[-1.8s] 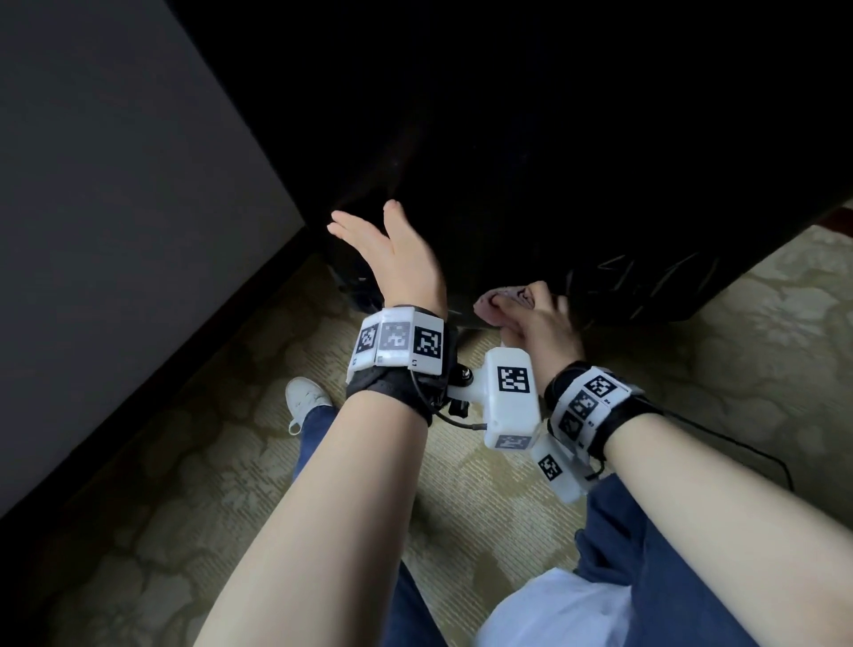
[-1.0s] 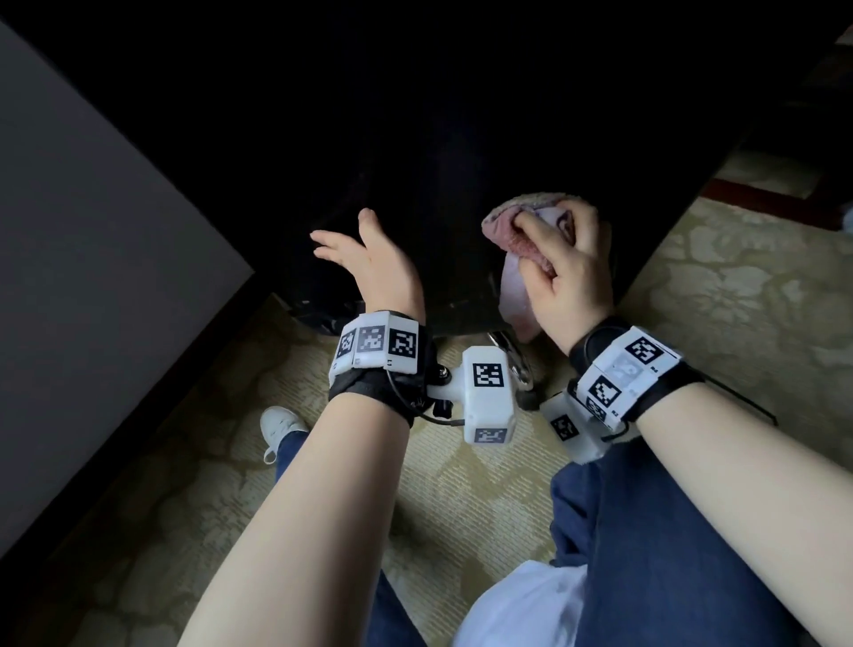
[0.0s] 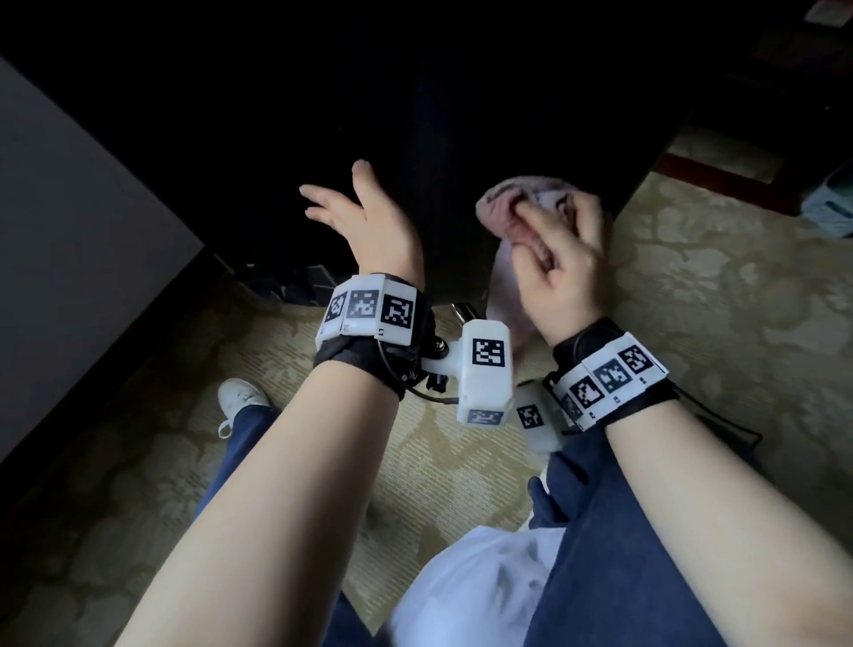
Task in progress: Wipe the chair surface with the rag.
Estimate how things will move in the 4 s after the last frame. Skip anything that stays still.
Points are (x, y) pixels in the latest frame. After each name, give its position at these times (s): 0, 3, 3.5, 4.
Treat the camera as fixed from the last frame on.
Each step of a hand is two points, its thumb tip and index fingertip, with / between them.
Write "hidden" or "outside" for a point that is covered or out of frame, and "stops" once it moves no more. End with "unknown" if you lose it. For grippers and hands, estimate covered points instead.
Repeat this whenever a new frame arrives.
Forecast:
pink rag: (517, 233) hidden hidden (482, 267)
black leather swivel chair: (393, 140) hidden hidden (395, 117)

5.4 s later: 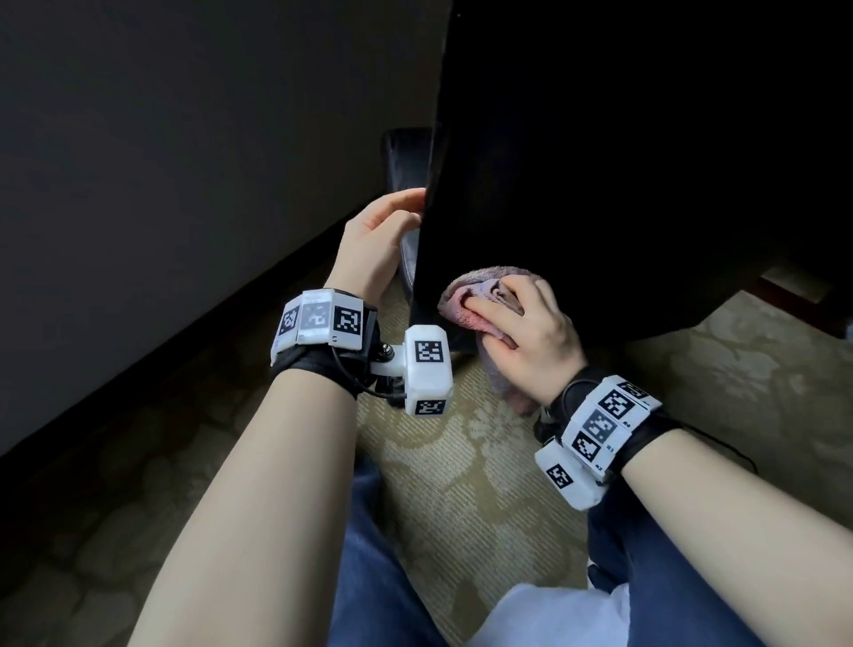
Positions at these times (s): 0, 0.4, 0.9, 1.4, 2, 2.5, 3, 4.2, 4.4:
pink rag: (480, 304) (475, 313) (448, 349) (472, 363) (501, 329) (472, 333) (487, 356) (511, 327) (500, 342)
black leather swivel chair: (606, 173) (618, 191) (596, 209) (583, 222) (604, 220) (566, 227) (545, 232) (579, 214) (567, 223)
left hand: (414, 222)/(433, 198) (456, 198)/(486, 218) (457, 207)/(490, 219) (484, 248)/(474, 227) (470, 239)/(465, 230) (456, 231)/(448, 224) (443, 226)/(439, 220) (430, 224)/(426, 231) (434, 228)/(427, 231)
right hand: (490, 324)/(469, 295) (477, 332)/(461, 306) (443, 370)/(448, 336) (472, 392)/(469, 400) (505, 352)/(494, 327) (466, 392)/(464, 333) (480, 390)/(464, 350) (510, 370)/(508, 324) (506, 377)/(498, 344)

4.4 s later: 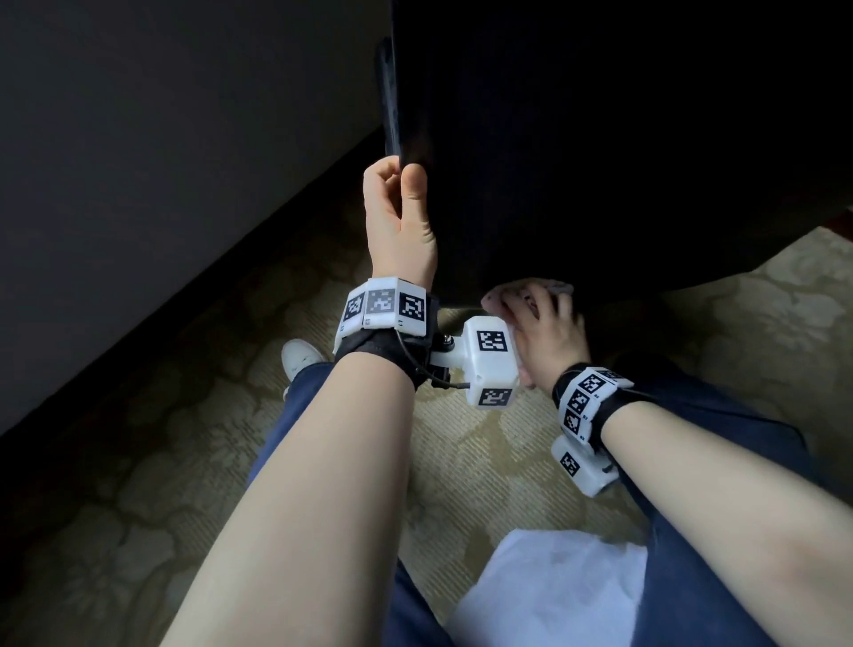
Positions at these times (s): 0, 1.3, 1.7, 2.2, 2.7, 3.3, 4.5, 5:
pink rag: (510, 297) (623, 275) (573, 267) (551, 315) (629, 256) (585, 290) (576, 280) (591, 343)
black leather swivel chair: (593, 147) (606, 143) (598, 154) (593, 168) (604, 170) (608, 162) (630, 135) (630, 130)
left hand: (413, 162)/(412, 166) (496, 215)/(414, 232) (492, 215)/(412, 233) (488, 214)/(420, 236) (506, 214)/(447, 233) (506, 213)/(448, 232) (516, 191)/(457, 208) (523, 182)/(457, 213)
right hand: (517, 337)/(508, 300) (634, 301)/(636, 261) (584, 294)/(569, 260) (552, 345)/(538, 308) (643, 277)/(628, 251) (580, 326)/(585, 285) (567, 332)/(576, 274) (591, 357)/(572, 327)

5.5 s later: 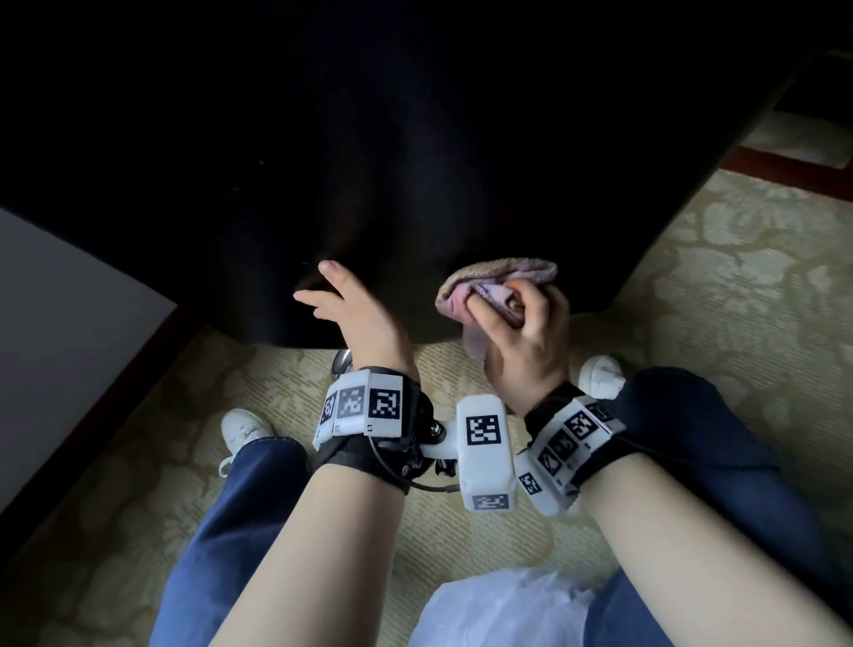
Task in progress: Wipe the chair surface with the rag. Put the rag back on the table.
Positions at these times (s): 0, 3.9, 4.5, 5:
pink rag: (485, 293) (484, 333) (568, 506) (785, 253)
black leather swivel chair: (407, 167) (379, 58) stops
left hand: (323, 262)/(299, 293) (399, 280)/(413, 287) (434, 474)/(445, 427) (689, 282)/(701, 314)
right hand: (495, 315)/(471, 292) (491, 362)/(486, 329) (615, 474)/(604, 402) outside

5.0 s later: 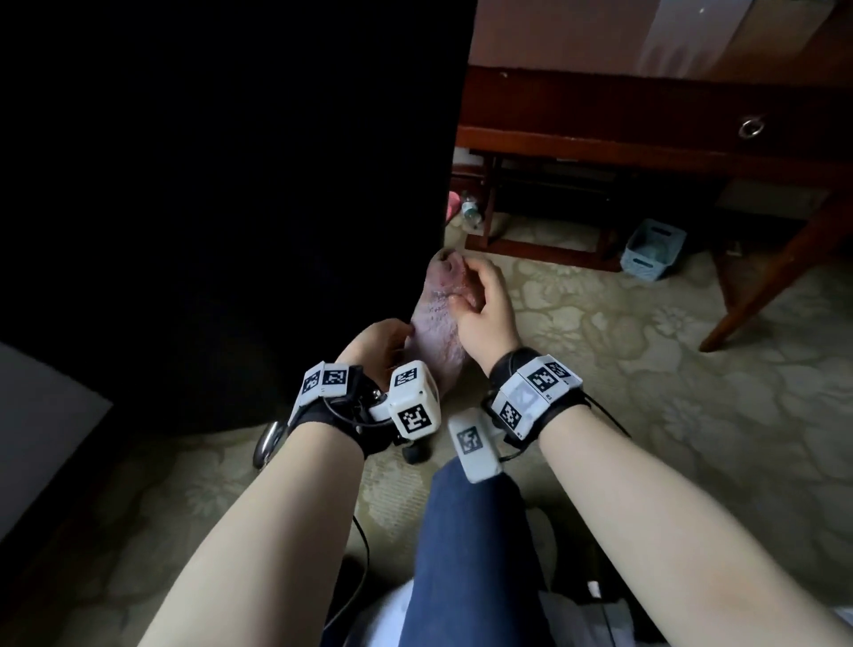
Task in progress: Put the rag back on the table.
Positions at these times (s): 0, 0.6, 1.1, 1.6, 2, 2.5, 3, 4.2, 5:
pink rag: (437, 317) (690, 12) outside outside outside outside outside outside outside
left hand: (411, 334)/(408, 345) (585, 139)/(601, 145) outside/(756, 0) outside outside outside outside outside/(849, 65) outside
right hand: (455, 299)/(459, 264) (649, 104)/(655, 71) outside outside outside outside outside outside outside

